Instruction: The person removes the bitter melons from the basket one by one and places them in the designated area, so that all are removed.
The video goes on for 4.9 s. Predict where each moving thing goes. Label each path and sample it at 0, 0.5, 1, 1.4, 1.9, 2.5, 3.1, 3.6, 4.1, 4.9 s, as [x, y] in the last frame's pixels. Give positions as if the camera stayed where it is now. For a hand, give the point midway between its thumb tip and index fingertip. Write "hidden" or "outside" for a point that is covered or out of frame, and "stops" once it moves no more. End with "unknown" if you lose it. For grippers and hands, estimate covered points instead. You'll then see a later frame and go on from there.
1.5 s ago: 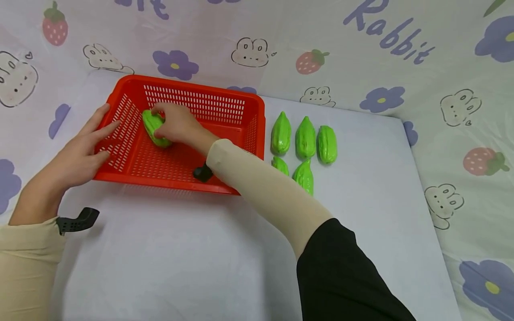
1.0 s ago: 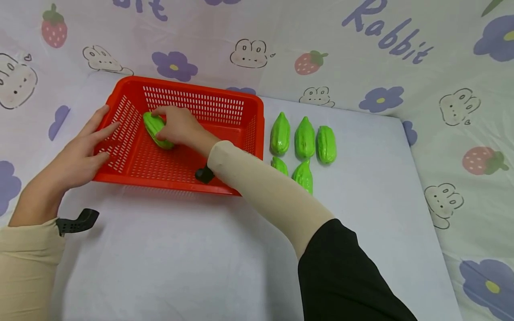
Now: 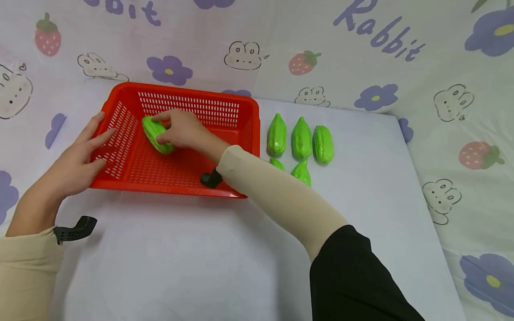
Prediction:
green bitter melon: [158, 136] [165, 127] [175, 123] [184, 123] [200, 122] [210, 124] [216, 125] [222, 125] [234, 128] [245, 131]
right hand: [169, 133] [177, 125] [185, 121] [196, 121] [210, 121] [220, 122] [227, 123] [232, 124] [244, 126] [253, 128]

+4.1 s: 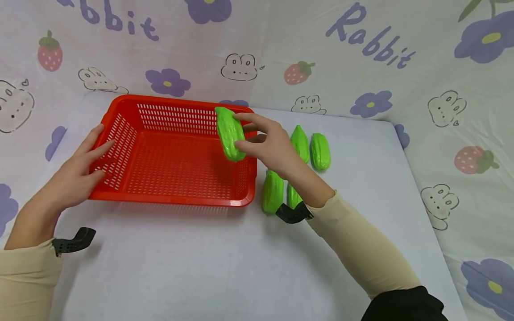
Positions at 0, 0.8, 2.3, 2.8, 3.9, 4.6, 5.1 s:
green bitter melon: [230, 135] [241, 138] [289, 149] [303, 151] [335, 165] [341, 177] [337, 185]
right hand: [240, 133] [249, 135] [296, 147] [309, 151] [338, 164] [342, 174] [339, 180]

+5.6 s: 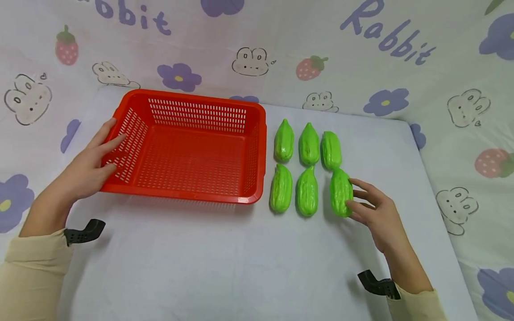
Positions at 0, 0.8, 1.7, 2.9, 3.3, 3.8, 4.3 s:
green bitter melon: [341, 193] [337, 196] [335, 197] [329, 196] [328, 195] [335, 197] [333, 196]
right hand: [344, 187] [340, 190] [341, 190] [338, 190] [330, 187] [337, 188] [337, 188]

